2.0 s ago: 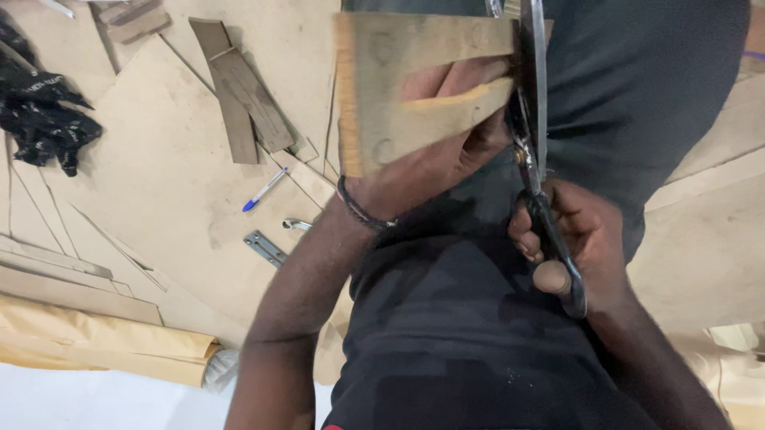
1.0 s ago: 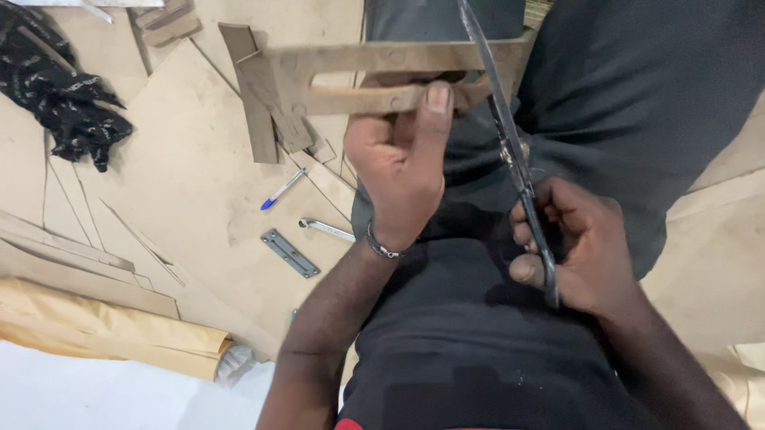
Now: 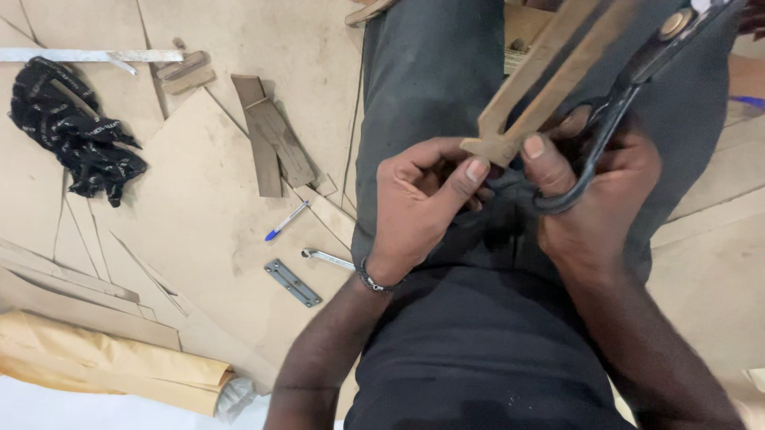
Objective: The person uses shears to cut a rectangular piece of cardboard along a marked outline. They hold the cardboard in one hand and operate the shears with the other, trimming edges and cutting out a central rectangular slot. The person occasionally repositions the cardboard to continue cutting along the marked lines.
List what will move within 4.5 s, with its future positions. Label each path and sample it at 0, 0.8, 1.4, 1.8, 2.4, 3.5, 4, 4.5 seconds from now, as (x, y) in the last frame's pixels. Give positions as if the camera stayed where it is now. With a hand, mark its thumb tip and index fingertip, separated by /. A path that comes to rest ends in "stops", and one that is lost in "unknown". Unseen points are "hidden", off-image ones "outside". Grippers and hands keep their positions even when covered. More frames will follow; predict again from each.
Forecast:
large metal shears with black handles: (672, 26) (514, 174) (514, 175) (513, 180) (506, 171) (532, 178) (501, 175) (485, 173)
cardboard piece with cut-out slot: (556, 60) (505, 38) (513, 40) (515, 43) (495, 47) (405, 17) (496, 43) (491, 43)
left hand: (481, 164)/(486, 144) (451, 115)/(454, 116) (461, 131)/(461, 132) (460, 136)/(461, 134) (462, 135)/(462, 144) (400, 105)/(395, 104) (411, 122)/(399, 124) (421, 126)/(419, 123)
right hand: (531, 149)/(552, 141) (534, 293)/(527, 239) (525, 297)/(526, 234) (514, 287)/(534, 235) (506, 279)/(524, 229) (557, 295)/(543, 228) (532, 285)/(534, 230) (493, 271)/(509, 229)

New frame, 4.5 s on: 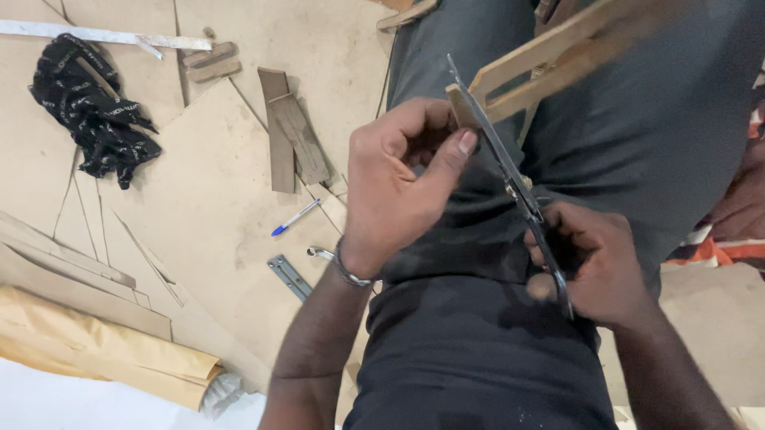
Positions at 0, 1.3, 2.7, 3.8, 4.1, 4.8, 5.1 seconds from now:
large metal shears with black handles: (518, 188) (537, 180) (493, 185) (701, 26) (741, 22) (535, 173) (537, 169)
cardboard piece with cut-out slot: (556, 57) (579, 90) (529, 89) (528, 145) (493, 72) (508, 65) (515, 67)
left hand: (471, 134)/(468, 130) (481, 149)/(475, 148) (434, 123)/(430, 126) (478, 193)/(480, 167) (471, 142)/(471, 138) (510, 132)/(496, 136) (511, 137)/(494, 145)
right hand: (521, 287)/(535, 245) (562, 284)/(574, 237) (513, 290)/(526, 244) (587, 135)/(631, 115) (669, 185)/(644, 132) (534, 298)/(527, 221) (537, 304)/(529, 228)

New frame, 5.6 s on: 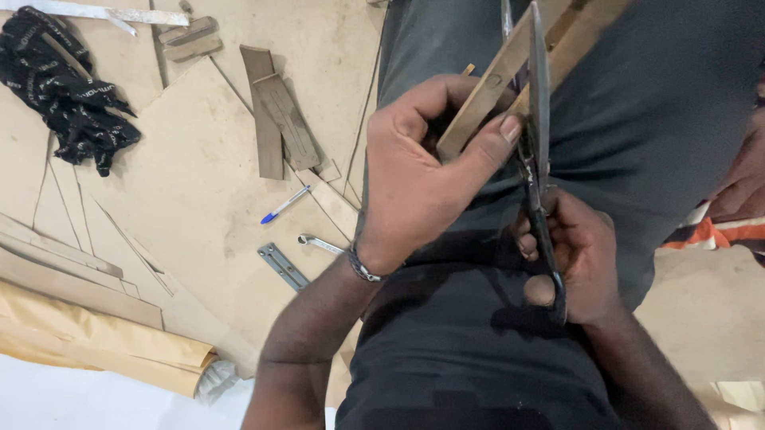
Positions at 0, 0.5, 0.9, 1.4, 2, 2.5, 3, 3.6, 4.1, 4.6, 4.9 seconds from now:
large metal shears with black handles: (533, 165) (538, 167) (542, 161) (543, 161) (545, 160) (546, 157) (573, 168) (543, 172) (540, 172) stops
cardboard piece with cut-out slot: (526, 66) (532, 68) (541, 57) (525, 59) (528, 64) (530, 55) (504, 34) (548, 73) (547, 75) (539, 72) (535, 76)
left hand: (512, 123)/(502, 120) (517, 119)/(509, 115) (536, 109)/(523, 113) (521, 99)/(509, 101) (526, 98)/(517, 102) (523, 100)/(517, 97) (467, 96)/(453, 30) (474, 75)/(467, 60) (493, 99)/(470, 50) (494, 96)/(467, 47) (507, 114)/(495, 94)
right hand: (537, 296)/(528, 232) (536, 290)/(534, 228) (526, 288)/(526, 225) (526, 288)/(533, 217) (521, 275)/(530, 220) (516, 268)/(533, 223) (605, 288)/(563, 209) (590, 296)/(544, 228) (580, 299)/(537, 225) (578, 298)/(535, 229) (564, 300)/(541, 235)

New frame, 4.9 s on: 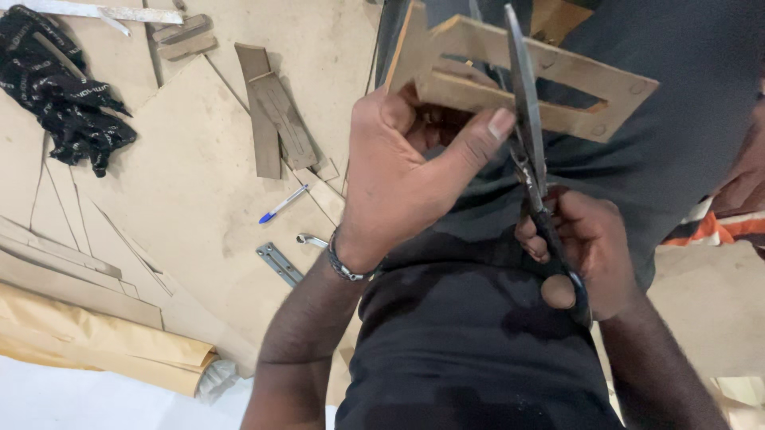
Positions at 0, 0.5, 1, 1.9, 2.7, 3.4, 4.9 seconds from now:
large metal shears with black handles: (528, 174) (527, 174) (524, 173) (550, 140) (487, 130) (498, 120) (513, 133)
cardboard piece with cut-out slot: (526, 81) (526, 82) (518, 75) (441, 48) hidden hidden hidden
cardboard rectangle with drawn slot outline: (282, 121) (282, 121) (282, 121) (282, 121) (282, 121) (282, 121) (438, 132)
small narrow cardboard strip: outside outside outside outside outside (196, 88) (196, 88)
left hand: (499, 119)/(488, 98) (499, 118)/(500, 120) (494, 113)/(494, 122) (409, 97)/(403, 85) outside (219, 120)/(192, 113) (457, 79)/(463, 58)
right hand: (556, 300)/(536, 235) (548, 291)/(535, 231) (552, 289)/(533, 234) (525, 244)/(574, 202) (487, 203)/(541, 185) (503, 200)/(539, 162) (510, 241)/(517, 202)

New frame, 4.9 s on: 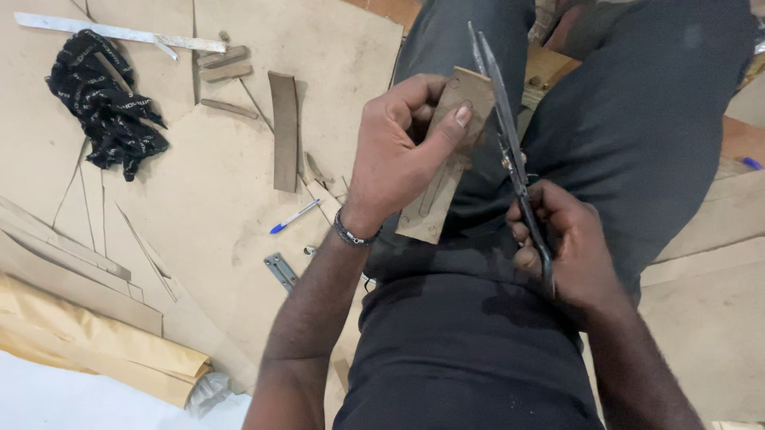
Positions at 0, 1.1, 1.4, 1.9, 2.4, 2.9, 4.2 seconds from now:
large metal shears with black handles: (512, 160) (521, 160) (573, 127) (568, 142) (529, 177) (530, 182) (572, 130)
cardboard rectangle with drawn slot outline: (445, 155) (450, 126) (470, 160) (483, 157) (476, 163) (476, 170) (509, 128)
left hand: (463, 110)/(469, 92) (455, 137)/(460, 74) (475, 163)/(489, 120) (490, 139)/(495, 117) (489, 139)/(487, 124) (492, 147)/(494, 126) (534, 181)/(539, 164)
right hand: (506, 255)/(515, 223) (527, 256)/(524, 231) (542, 236)/(538, 204) (552, 243)/(542, 203) (526, 288)/(521, 235) (526, 287)/(525, 239) (541, 263)/(535, 221)

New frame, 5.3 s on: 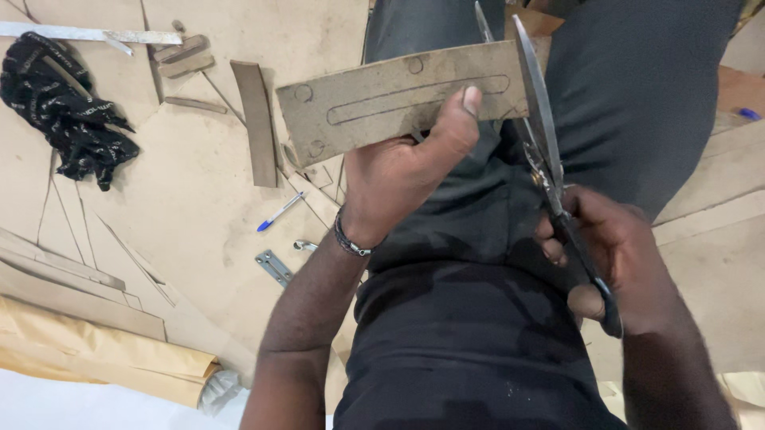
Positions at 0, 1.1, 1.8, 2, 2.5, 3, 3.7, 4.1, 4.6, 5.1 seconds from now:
large metal shears with black handles: (543, 178) (536, 178) (524, 167) (515, 168) (506, 150) (591, 18) (605, 58) (519, 155) (519, 163) (520, 167)
cardboard rectangle with drawn slot outline: (409, 102) (415, 96) (413, 104) (396, 104) outside (462, 45) (482, 36) (507, 33) (503, 39) (506, 41)
left hand: (475, 109)/(472, 113) (467, 97)/(474, 115) (490, 129)/(486, 101) (470, 143)/(461, 114) outside/(330, 3) (450, 100)/(448, 79) (442, 100)/(445, 103) (460, 90)/(457, 103) (461, 96)/(457, 103) (465, 100)/(467, 111)
right hand: (579, 305)/(545, 233) (568, 297)/(544, 244) (531, 270)/(535, 241) (525, 274)/(532, 244) (535, 239)/(524, 218) (524, 162)/(544, 138) (583, 148)/(559, 150) (535, 276)/(527, 227) (530, 282)/(523, 223) (518, 281)/(531, 232)

